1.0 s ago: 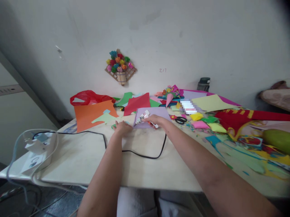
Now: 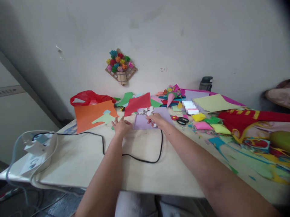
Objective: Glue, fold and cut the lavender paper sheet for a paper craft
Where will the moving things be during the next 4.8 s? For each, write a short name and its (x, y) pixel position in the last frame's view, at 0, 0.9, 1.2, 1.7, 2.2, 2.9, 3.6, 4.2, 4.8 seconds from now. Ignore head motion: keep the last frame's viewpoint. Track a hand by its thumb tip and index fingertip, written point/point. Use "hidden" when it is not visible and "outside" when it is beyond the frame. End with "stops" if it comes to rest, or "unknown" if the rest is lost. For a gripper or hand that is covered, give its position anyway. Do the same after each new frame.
white hot glue gun: (149, 112) (145, 116) (145, 116) (145, 116) (147, 115) (149, 114) (148, 113) stops
left hand: (131, 125)/(130, 125) (134, 123)/(133, 122) (134, 123)/(132, 122) (135, 124)/(134, 123) (135, 124)/(135, 122) (135, 125)/(136, 121) (136, 124)/(137, 121) unknown
right hand: (146, 118)/(147, 119) (144, 123)/(146, 124) (144, 124)/(146, 124) (145, 124)/(146, 124) (147, 123)/(148, 124) (149, 121)/(150, 122) (146, 120)/(147, 120) (143, 119)/(145, 120) (144, 117)/(146, 118)

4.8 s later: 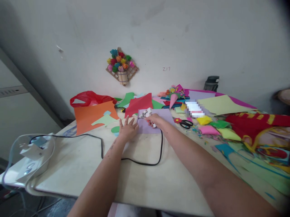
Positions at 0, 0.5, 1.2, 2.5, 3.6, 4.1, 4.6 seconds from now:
white hot glue gun: (148, 113) (150, 109) (150, 110) hidden (151, 106) stops
left hand: (138, 125)/(139, 124) (134, 122)/(136, 120) (138, 120)/(138, 119) (137, 116)/(138, 116) (142, 113)/(140, 114) (137, 113)/(139, 106) (135, 107)/(135, 104)

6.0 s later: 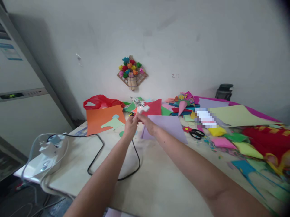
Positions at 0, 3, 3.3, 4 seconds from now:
white hot glue gun: (141, 107) (118, 123) stops
orange paper sheet with pale green scrap: (103, 119) hidden (137, 107) (137, 107)

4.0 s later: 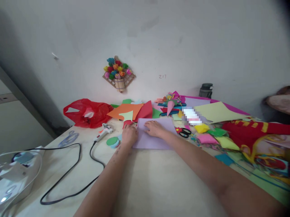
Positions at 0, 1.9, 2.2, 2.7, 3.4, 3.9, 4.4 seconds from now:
lavender paper sheet: (155, 134) (157, 141) (156, 141) (156, 142) (160, 146) (159, 145) (159, 142)
right hand: (145, 131)/(144, 127) (148, 115)/(151, 119) (147, 112)/(149, 117) (146, 114)/(147, 116) (143, 120)/(149, 120) (145, 119)/(147, 118) (147, 119)/(146, 114)

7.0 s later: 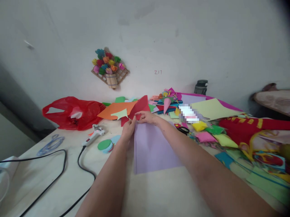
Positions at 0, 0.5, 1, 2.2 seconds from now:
lavender paper sheet: (155, 145) (156, 146) hidden (156, 131)
right hand: (138, 123)/(134, 115) (138, 124)/(134, 116) (140, 117)/(137, 109) (145, 110)/(143, 102)

